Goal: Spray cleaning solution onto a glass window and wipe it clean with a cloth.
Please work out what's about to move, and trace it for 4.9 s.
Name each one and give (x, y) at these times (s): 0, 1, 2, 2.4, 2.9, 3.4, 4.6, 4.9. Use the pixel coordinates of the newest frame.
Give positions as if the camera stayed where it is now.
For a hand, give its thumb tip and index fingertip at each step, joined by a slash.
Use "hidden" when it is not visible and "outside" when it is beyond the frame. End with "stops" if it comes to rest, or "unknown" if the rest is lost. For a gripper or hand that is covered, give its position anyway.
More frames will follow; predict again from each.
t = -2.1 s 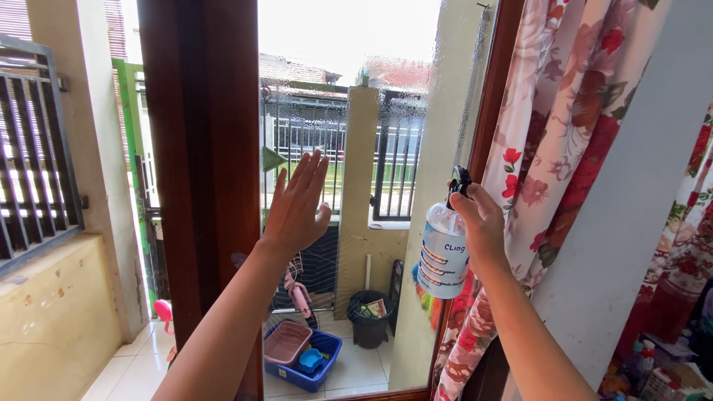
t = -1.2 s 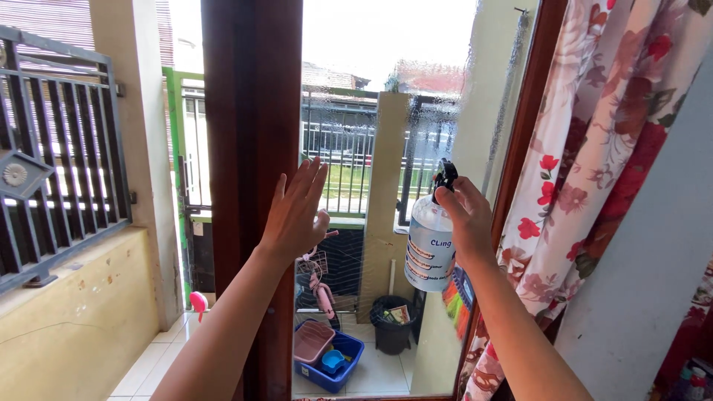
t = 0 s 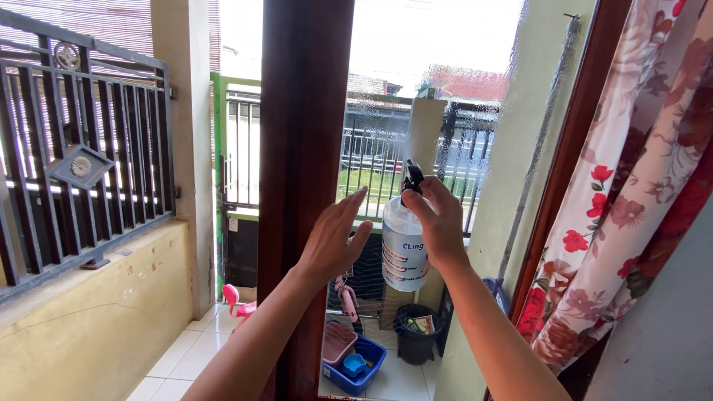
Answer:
clear spray bottle with black trigger: (405, 236) (384, 265) (415, 292) (435, 289) (467, 291) (490, 295) (499, 333) (489, 337)
left hand: (369, 223)/(362, 187) (392, 278)/(369, 224) (418, 303)/(399, 251) (442, 299)/(426, 249) (475, 302)/(458, 250) (498, 304)/(484, 254) (516, 344)/(498, 294) (506, 347)/(488, 301)
right hand: (407, 193)/(406, 190) (381, 224)/(383, 221) (414, 252)/(414, 246) (440, 249)/(439, 240) (472, 253)/(473, 248) (502, 257)/(504, 255) (513, 299)/(511, 293) (500, 304)/(501, 293)

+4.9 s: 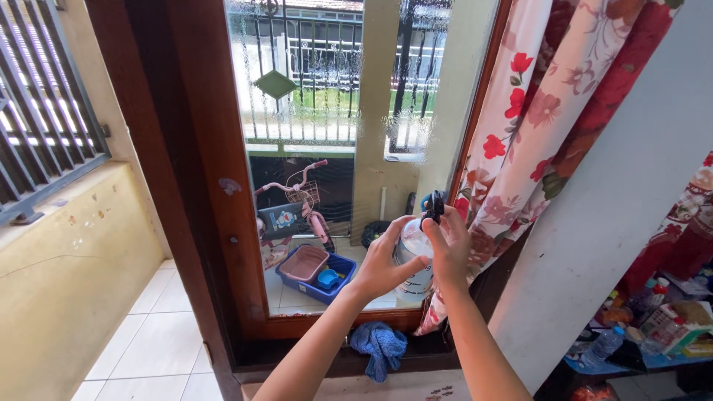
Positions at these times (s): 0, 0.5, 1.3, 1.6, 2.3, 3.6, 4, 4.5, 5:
clear spray bottle with black trigger: (414, 252) (387, 255) (332, 260) (314, 262) (298, 280) (356, 300) (380, 302) (400, 315) (399, 331)
left hand: (427, 260)/(415, 218) (399, 266)/(381, 222) (345, 269)/(324, 226) (328, 270)/(304, 227) (309, 289)/(286, 247) (366, 302)/(351, 263) (390, 304)/(377, 263) (412, 316)/(401, 280) (410, 331)/(402, 295)
right hand: (426, 219)/(429, 209) (392, 226)/(396, 216) (333, 229)/(336, 215) (314, 231)/(318, 222) (293, 253)/(295, 241) (357, 270)/(361, 259) (384, 273)/(389, 265) (410, 286)/(414, 283) (411, 301)/(415, 296)

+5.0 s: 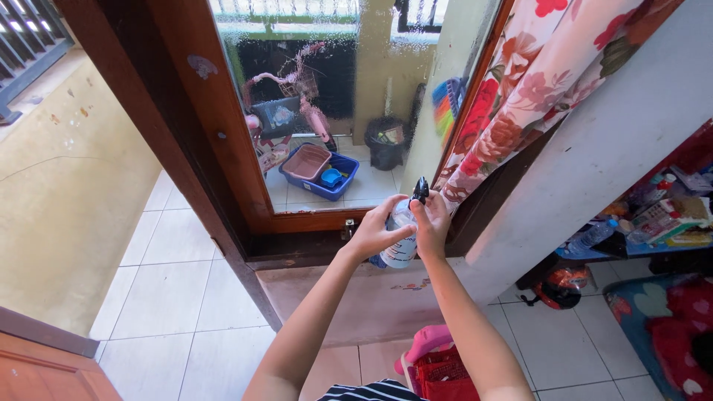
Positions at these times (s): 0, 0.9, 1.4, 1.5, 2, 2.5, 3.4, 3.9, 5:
clear spray bottle with black trigger: (401, 229) (367, 233) (339, 235) (334, 234) (320, 238) (315, 249) (340, 266) (363, 266) (396, 243)
left hand: (412, 230)/(405, 195) (375, 232)/(362, 199) (348, 236)/(332, 204) (343, 235)/(327, 204) (327, 239)/(309, 207) (321, 248)/(307, 217) (340, 263)/(334, 233) (366, 263)/(360, 234) (403, 244)/(397, 212)
right hand: (415, 200)/(418, 195) (366, 205)/(371, 199) (334, 208)/(340, 203) (328, 209)/(334, 202) (310, 213)/(313, 201) (306, 224)/(309, 212) (328, 241)/(333, 231) (356, 237)/(362, 229) (404, 216)/(408, 214)

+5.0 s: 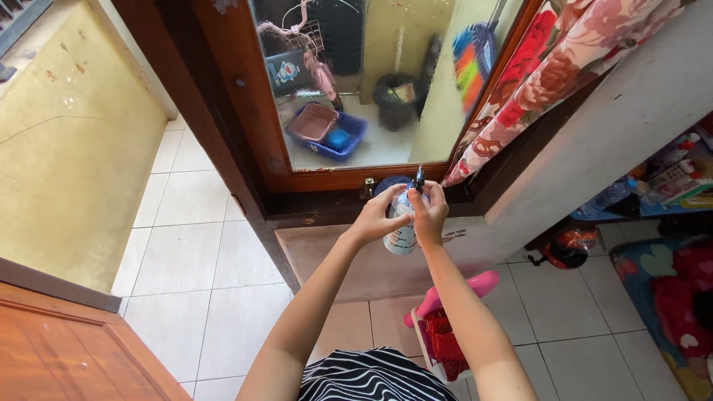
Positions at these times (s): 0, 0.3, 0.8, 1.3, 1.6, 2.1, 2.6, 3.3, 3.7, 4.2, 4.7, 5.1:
clear spray bottle with black trigger: (402, 217) (403, 218) (390, 227) (358, 240) (330, 251) (282, 246) (254, 214) (257, 204) (258, 201) (262, 213) stops
blue cleaning cloth: (391, 187) (391, 187) (391, 187) (391, 187) (391, 187) (391, 187) (391, 187) (391, 187) (391, 187) (391, 187) (391, 187) (383, 209)
left hand: (410, 218)/(404, 184) (414, 217)/(407, 185) (401, 224)/(388, 194) (371, 248)/(346, 212) (344, 256)/(316, 224) (300, 251)/(269, 222) (275, 223)/(242, 201) (271, 229)/(241, 204) (276, 225)/(244, 202) (296, 223)/(270, 200) (340, 223)/(322, 197) (366, 225)/(352, 198)
right hand: (412, 188)/(416, 186) (418, 189)/(422, 183) (400, 197)/(403, 189) (358, 214)/(362, 198) (327, 225)/(330, 206) (281, 226)/(279, 205) (258, 208)/(255, 186) (260, 202)/(262, 175) (263, 198)/(266, 169) (301, 203)/(297, 184) (351, 203)/(346, 188) (375, 213)/(376, 191)

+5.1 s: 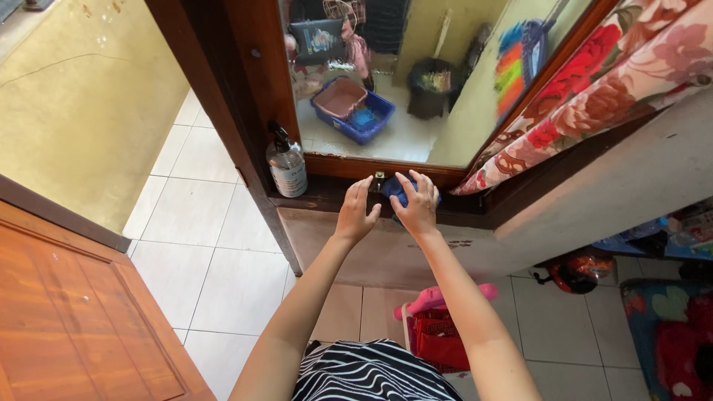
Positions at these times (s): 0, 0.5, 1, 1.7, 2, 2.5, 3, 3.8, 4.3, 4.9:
blue cleaning cloth: (401, 192) (402, 192) (395, 187) (380, 158) (371, 136) (376, 59) outside hidden hidden hidden
left hand: (380, 205)/(371, 175) (384, 211)/(377, 182) (373, 202)/(366, 174) (349, 169)/(346, 132) (337, 145)/(337, 99) (316, 81)/(320, 14) outside unknown
right hand: (392, 195)/(398, 172) (400, 207)/(400, 180) (398, 197)/(397, 171) (383, 170)/(387, 137) (377, 147)/(382, 109) (380, 81)/(389, 25) outside unknown

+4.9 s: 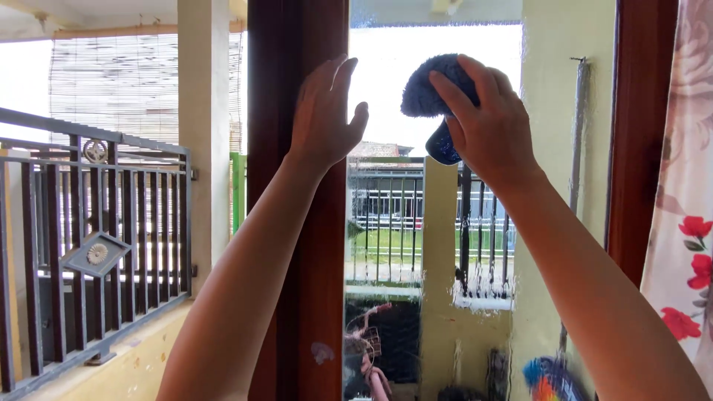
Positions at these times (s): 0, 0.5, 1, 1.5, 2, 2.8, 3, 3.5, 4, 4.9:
blue cleaning cloth: (438, 98) (419, 48) (394, 10) (378, 9) (377, 21) outside outside outside outside outside
left hand: (360, 103)/(350, 59) (356, 70)/(342, 28) (338, 44)/(336, 10) (339, 29)/(342, 4) (343, 31)/(343, 1) (337, 38)/(340, 2) (334, 38)/(333, 3) (333, 36)/(332, 3) (325, 31)/(327, 0) (328, 33)/(329, 1)
right hand: (453, 107)/(436, 76) (434, 61)/(423, 20) (406, 25)/outside (373, 34)/(371, 4) (380, 40)/(373, 16) outside outside outside outside outside

